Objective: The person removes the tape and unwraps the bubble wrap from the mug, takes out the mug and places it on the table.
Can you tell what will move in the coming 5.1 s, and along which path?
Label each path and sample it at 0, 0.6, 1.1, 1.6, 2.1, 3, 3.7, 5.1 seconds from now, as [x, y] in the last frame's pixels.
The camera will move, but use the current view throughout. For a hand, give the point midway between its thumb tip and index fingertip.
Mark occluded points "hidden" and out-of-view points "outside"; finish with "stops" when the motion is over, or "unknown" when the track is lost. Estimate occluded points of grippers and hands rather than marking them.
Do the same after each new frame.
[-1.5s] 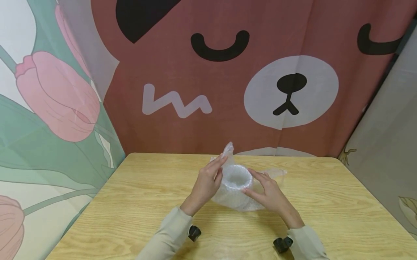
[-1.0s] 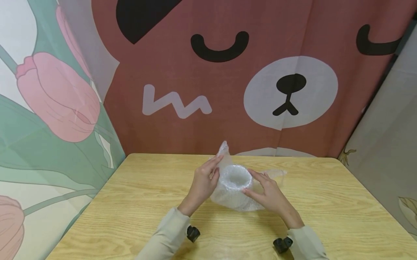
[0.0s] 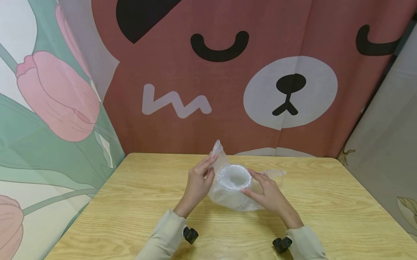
clear bubble wrap sheet: [233, 188] [231, 187] [230, 186] [228, 186] [227, 186] [224, 186] stops
left hand: [216, 162] [212, 162] [209, 162] [205, 163] [201, 164] [194, 167] [191, 170] [187, 175]

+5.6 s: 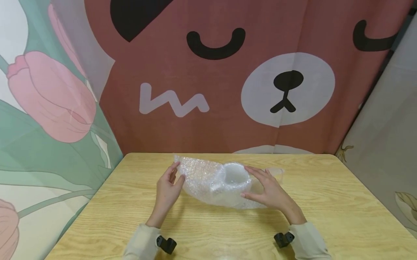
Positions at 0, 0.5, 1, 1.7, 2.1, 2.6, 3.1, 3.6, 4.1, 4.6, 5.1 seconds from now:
left hand: [183, 169] [183, 159] [198, 155] [211, 155] [214, 159] [220, 163] [222, 164] [220, 166] [219, 165] [216, 163] [222, 167]
right hand: [245, 181] [248, 176] [252, 177] [254, 179] [252, 181] [250, 180] [249, 181] [247, 184] [248, 184] [246, 182] [245, 180]

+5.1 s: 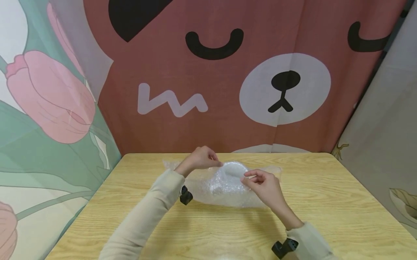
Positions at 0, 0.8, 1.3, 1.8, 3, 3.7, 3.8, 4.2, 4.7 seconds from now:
clear bubble wrap sheet: [223, 186] [222, 186] [221, 184] [220, 183] [218, 187] [218, 190] [218, 191] [216, 196] [213, 200]
left hand: [222, 167] [220, 163] [216, 159] [213, 161] [199, 178] [196, 191] [196, 195] [192, 206] [192, 215]
right hand: [245, 179] [247, 178] [250, 175] [250, 178] [245, 188] [243, 200] [244, 202] [241, 213] [240, 226]

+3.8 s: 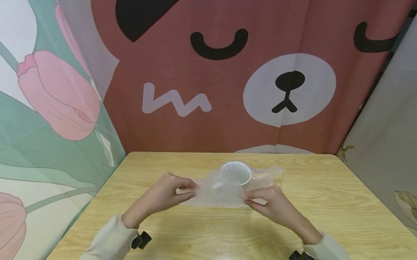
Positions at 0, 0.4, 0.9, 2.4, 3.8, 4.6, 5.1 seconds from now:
clear bubble wrap sheet: [220, 190] [219, 195] [215, 199] [211, 207] [212, 216] stops
left hand: [198, 194] [195, 205] [195, 214] [195, 222] [194, 242] [196, 242] [197, 239]
right hand: [246, 201] [243, 212] [242, 225] [241, 230] [235, 241] stops

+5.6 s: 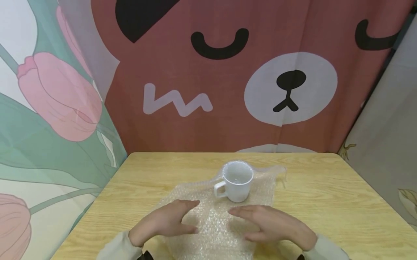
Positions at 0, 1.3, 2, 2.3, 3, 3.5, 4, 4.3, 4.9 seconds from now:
left hand: [201, 216] [206, 169] [209, 167] [212, 171] [216, 178] [217, 179] [217, 179] [216, 179] [214, 177]
right hand: [238, 224] [261, 178] [264, 174] [264, 175] [260, 177] [259, 176] [258, 176] [258, 174] [260, 170]

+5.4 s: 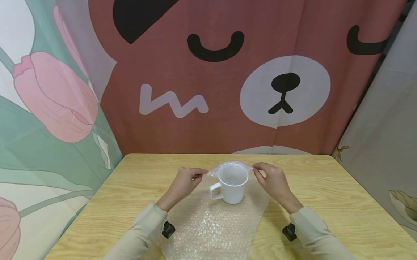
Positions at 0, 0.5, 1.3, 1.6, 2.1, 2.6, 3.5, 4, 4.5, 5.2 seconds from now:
left hand: [206, 175] [203, 171] [203, 170] [207, 170] [216, 173] [216, 173] [216, 170] [214, 165] [212, 160] [211, 155]
right hand: [256, 168] [257, 166] [256, 168] [250, 171] [251, 171] [251, 171] [251, 168] [253, 162] [253, 158] [253, 154]

